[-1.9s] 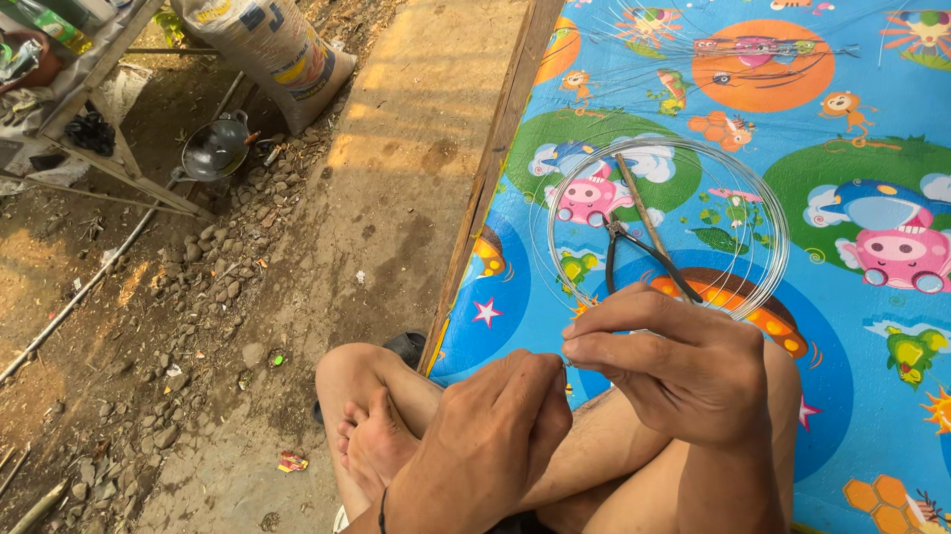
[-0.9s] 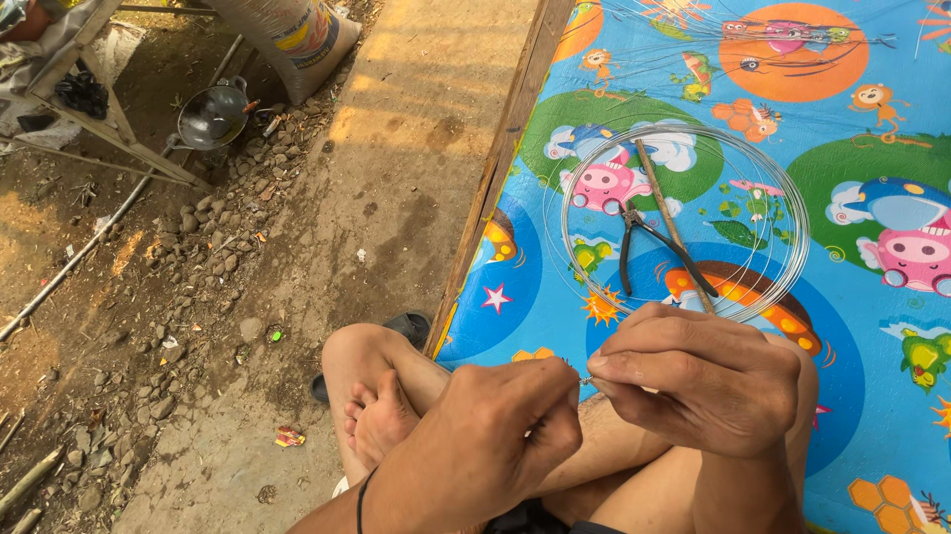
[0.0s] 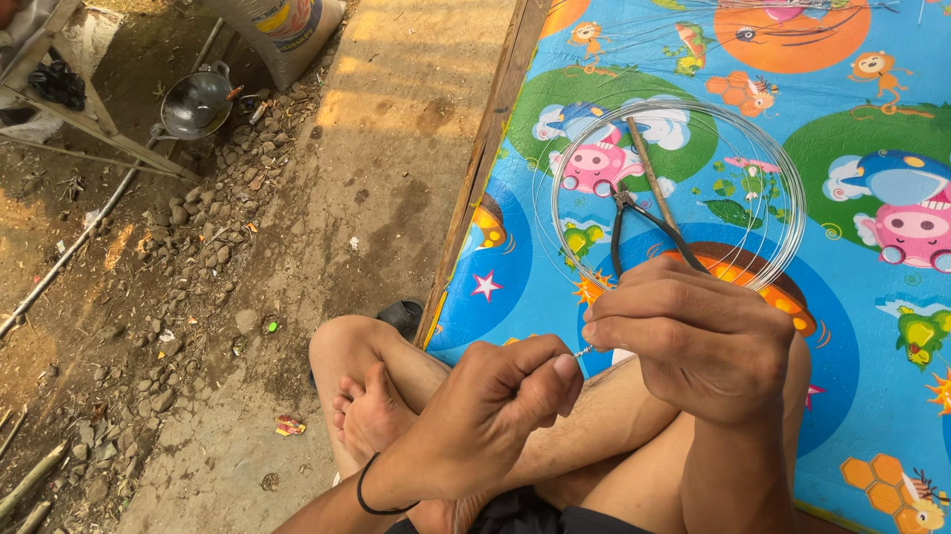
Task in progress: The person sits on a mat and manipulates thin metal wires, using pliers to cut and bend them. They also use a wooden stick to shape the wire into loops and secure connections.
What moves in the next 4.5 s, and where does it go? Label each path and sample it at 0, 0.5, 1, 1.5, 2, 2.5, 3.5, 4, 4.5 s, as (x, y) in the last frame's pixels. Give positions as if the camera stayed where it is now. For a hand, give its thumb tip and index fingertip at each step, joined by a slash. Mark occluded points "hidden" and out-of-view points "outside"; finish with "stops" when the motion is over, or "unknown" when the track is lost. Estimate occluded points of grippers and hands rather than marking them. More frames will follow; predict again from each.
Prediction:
twisted bunch of thin wire strands: (581, 353) (606, 393) (505, 424) (524, 319) (503, 326) (508, 353) (494, 366) (491, 370) (493, 348)
black-handled cutting pliers: (635, 221) (635, 221) (635, 221) (657, 221) (673, 230) (632, 231) (595, 269) (581, 263) (608, 233)
left hand: (570, 364)/(561, 407) (591, 399)/(564, 443) (561, 323)/(563, 370) (531, 232)/(542, 254) (507, 228)/(513, 247) (529, 234)/(532, 258) (547, 248)/(547, 274) (542, 231)/(544, 249) (537, 227)/(535, 248)
right hand: (610, 325)/(605, 324) (616, 370)/(619, 355) (647, 221)/(661, 202) (631, 256)/(699, 219) (650, 283)/(715, 234) (606, 272)/(625, 237) (591, 271)/(595, 249) (577, 290)/(584, 278) (601, 266)/(629, 228)

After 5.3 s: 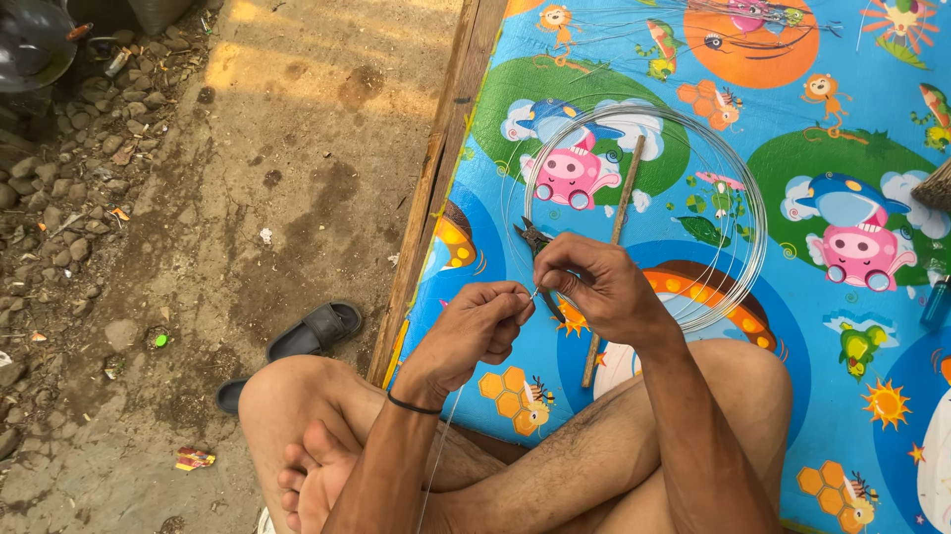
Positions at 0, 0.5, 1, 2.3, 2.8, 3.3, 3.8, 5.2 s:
twisted bunch of thin wire strands: (450, 415) (458, 439) (476, 505) (317, 243) (418, 225) (453, 239) (462, 240) (416, 192)
left hand: (524, 295)/(516, 322) (536, 302)/(535, 332) (548, 344)/(541, 381) (523, 300)/(521, 290) (486, 269)/(490, 273) (476, 258)/(484, 264) (503, 280)/(504, 272) (516, 300)/(511, 291)
right hand: (542, 278)/(543, 281) (561, 284)/(565, 276) (580, 326)/(589, 321) (549, 315)/(557, 310) (516, 303)/(518, 306) (511, 306)/(514, 311) (536, 298)/(529, 305) (530, 309)/(528, 317)

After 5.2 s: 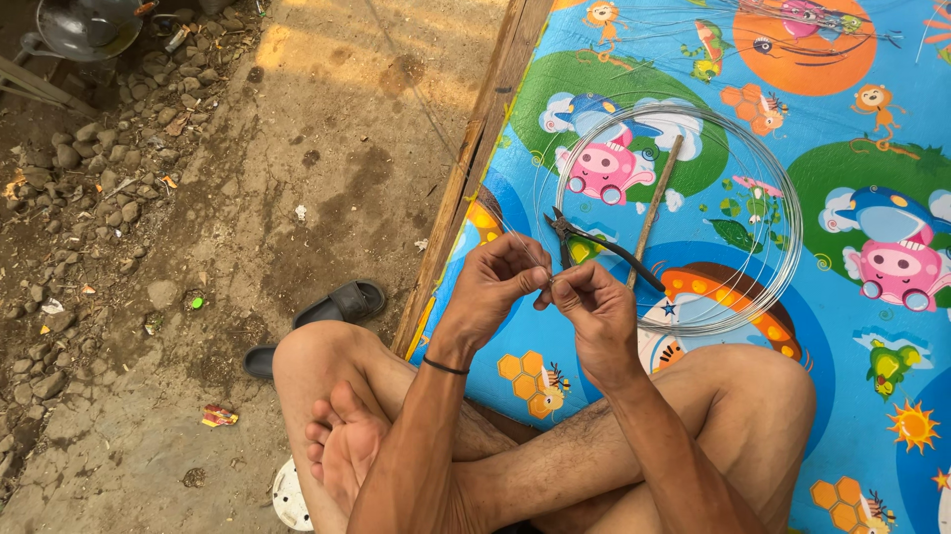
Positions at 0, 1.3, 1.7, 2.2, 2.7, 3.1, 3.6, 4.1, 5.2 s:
twisted bunch of thin wire strands: (453, 156) (466, 153) (465, 151) (488, 178) (485, 191) (479, 219) (487, 248) (500, 297) (498, 320)
left hand: (545, 272)/(540, 263) (521, 238)/(522, 243) (526, 243)/(521, 242) (537, 251)/(533, 252) (498, 225)/(505, 224) (480, 215)/(487, 211) (473, 212)/(478, 210) (452, 204)/(455, 202) (405, 193)/(408, 194)
right hand: (558, 283)/(555, 292) (557, 280)/(550, 288) (548, 275)/(543, 278) (542, 281)/(546, 283) (532, 318)/(539, 322) (547, 355)/(551, 359) (553, 426)/(557, 428) (588, 476)/(598, 478) (619, 483)/(629, 477)

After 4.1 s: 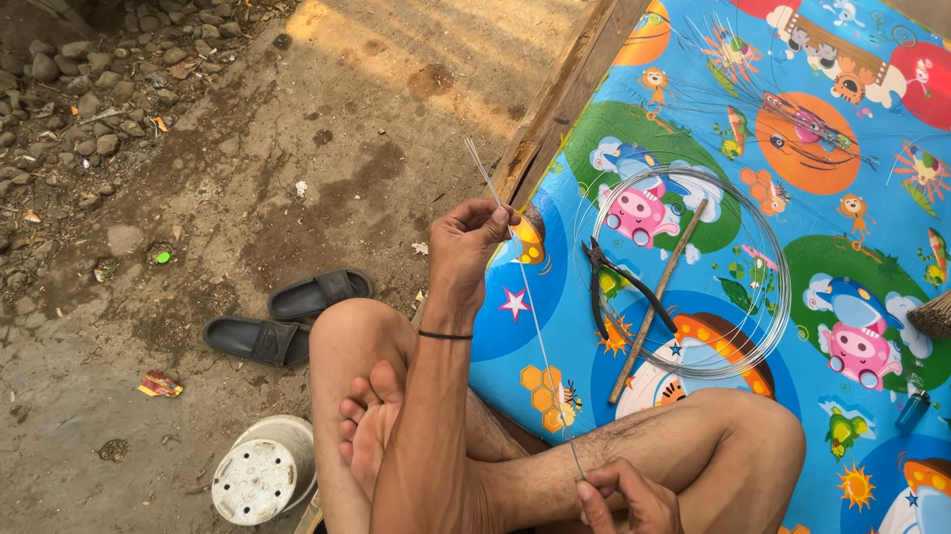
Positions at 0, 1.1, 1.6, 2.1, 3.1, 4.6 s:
twisted bunch of thin wire strands: (530, 304) (525, 325) (504, 293) (546, 158) (554, 165) (524, 185)
left hand: (505, 210)/(507, 209) (457, 190)/(459, 192) (421, 169)/(430, 166) (557, 277)/(557, 267) (552, 262)/(552, 271) (523, 229)/(526, 237)
right hand: (584, 482)/(593, 485) (612, 490)/(621, 485) (599, 436)/(603, 432) (571, 290)/(570, 294) (566, 293)/(573, 295) (553, 326)/(558, 324)

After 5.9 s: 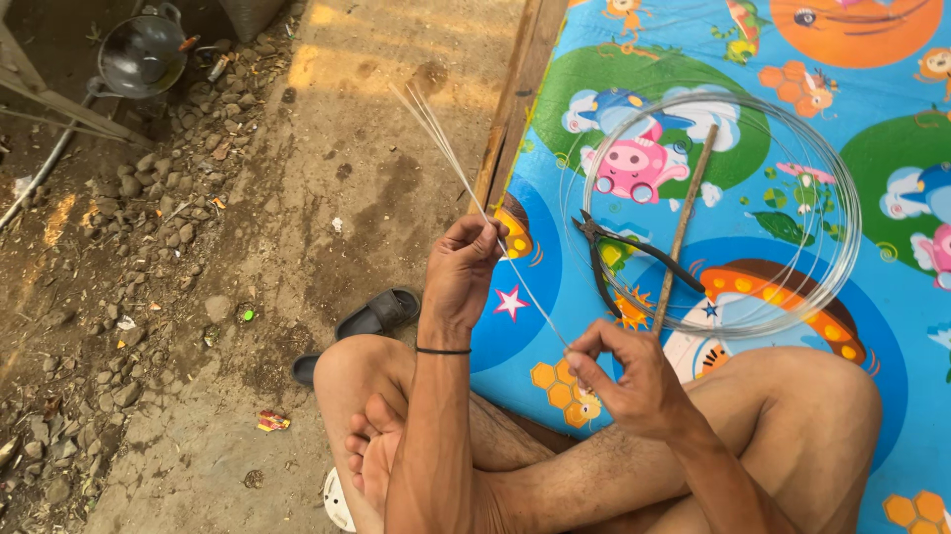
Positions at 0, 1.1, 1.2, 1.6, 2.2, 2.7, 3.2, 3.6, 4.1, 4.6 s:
twisted bunch of thin wire strands: (487, 223) (482, 268) (491, 283) (522, 309) (476, 279) (436, 192) (459, 167) (465, 170) (477, 196) (468, 207)
left hand: (492, 231)/(496, 226) (428, 202)/(427, 199) (420, 202)/(419, 197) (400, 202)/(396, 196) (387, 209)/(392, 199) (479, 246)/(477, 231) (503, 240)/(500, 226) (515, 246)/(508, 230) (514, 239)/(506, 227) (496, 236)/(492, 230)
right hand: (572, 358)/(576, 362) (592, 424)/(597, 428) (607, 438)/(612, 439) (662, 451)/(671, 449) (627, 425)/(633, 420) (569, 318)/(574, 323) (557, 306)/(566, 305) (559, 303)/(567, 305) (548, 302)/(556, 305) (549, 329)/(556, 330)

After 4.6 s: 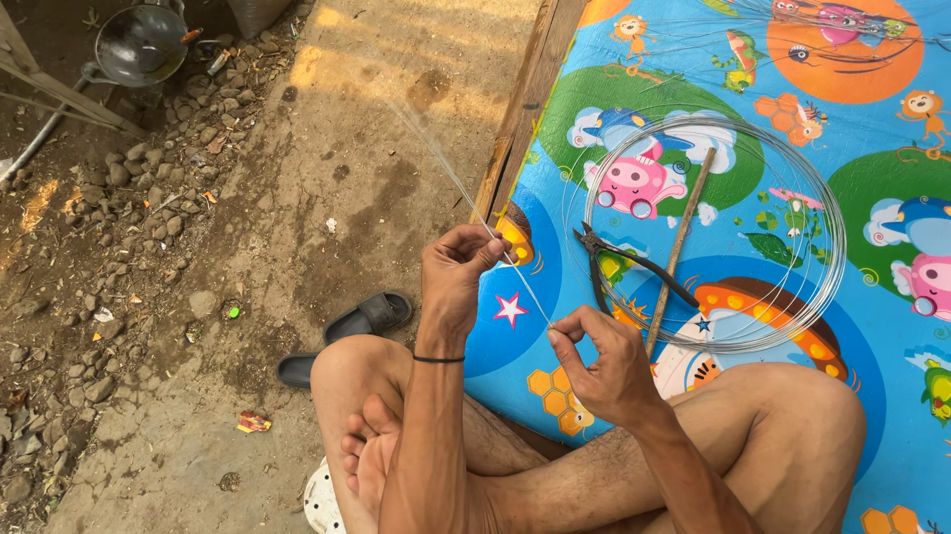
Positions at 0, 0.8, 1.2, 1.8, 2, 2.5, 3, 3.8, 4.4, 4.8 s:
twisted bunch of thin wire strands: (475, 212) (469, 222) (477, 263) (499, 327) (518, 325) (581, 204) hidden hidden hidden hidden
left hand: (502, 242)/(497, 236) (478, 227)/(475, 222) (449, 220)/(445, 216) (399, 210)/(398, 207) (392, 215)/(390, 210) (383, 212)/(385, 209) (414, 215)/(414, 211) (471, 218)/(469, 210) (533, 233)/(535, 227) (514, 234)/(514, 226)
right hand: (551, 336)/(557, 337) (559, 371)/(566, 371) (571, 419)/(579, 416) (624, 487)/(630, 479) (666, 456)/(671, 449) (816, 211)/(797, 208) outside (625, 315)/(678, 276) (621, 320)/(664, 274) (616, 316)/(670, 242)

